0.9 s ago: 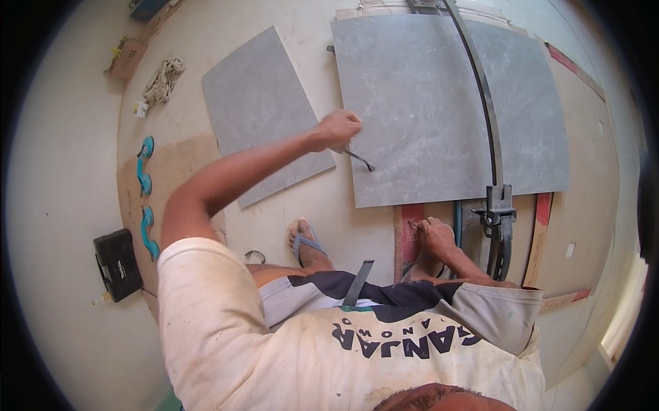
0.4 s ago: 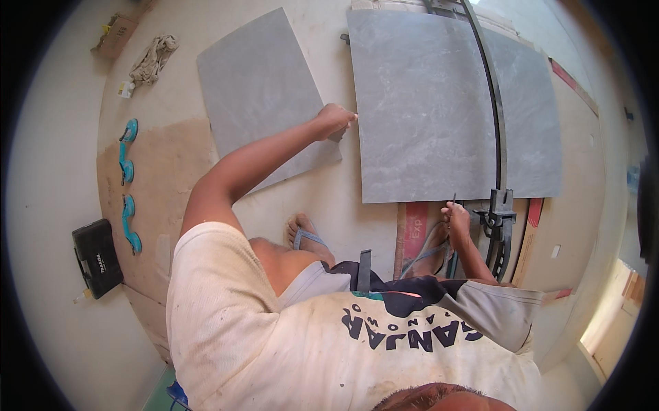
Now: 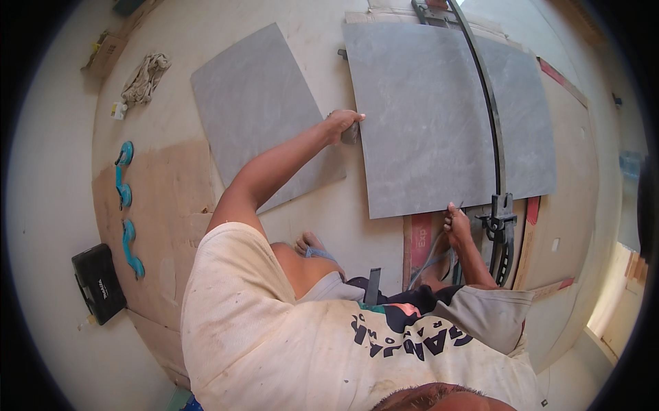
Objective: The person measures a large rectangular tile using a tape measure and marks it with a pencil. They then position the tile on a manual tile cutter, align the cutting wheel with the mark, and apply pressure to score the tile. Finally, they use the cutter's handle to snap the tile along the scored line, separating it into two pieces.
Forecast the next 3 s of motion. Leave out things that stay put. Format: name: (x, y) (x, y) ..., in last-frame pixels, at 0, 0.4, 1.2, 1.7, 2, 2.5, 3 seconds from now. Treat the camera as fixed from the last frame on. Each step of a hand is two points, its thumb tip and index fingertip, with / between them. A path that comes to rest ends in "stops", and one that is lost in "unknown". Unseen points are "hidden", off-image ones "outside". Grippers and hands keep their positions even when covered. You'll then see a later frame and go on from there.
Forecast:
large gray rectangular tile: (455, 121) (454, 120) (445, 125) (439, 121) stops
tape measure with wrist strap: (349, 133) (348, 132) (327, 137) (338, 120) (386, 113) (326, 50) (305, 38)
pencil: (458, 209) (456, 208) (450, 196) (435, 108) (405, 90) (427, 40) (442, 36)
left hand: (365, 117)/(362, 122) (363, 120)/(358, 123) (338, 121)/(336, 125) (362, 109)/(357, 110) (410, 115)/(389, 88) (343, 52)/(338, 47) (318, 36)/(315, 39)
right hand: (451, 204)/(449, 209) (449, 206)/(446, 209) (442, 199)/(442, 208) (432, 113)/(425, 119) (408, 96)/(400, 98) (420, 43)/(417, 48) (433, 35)/(434, 40)

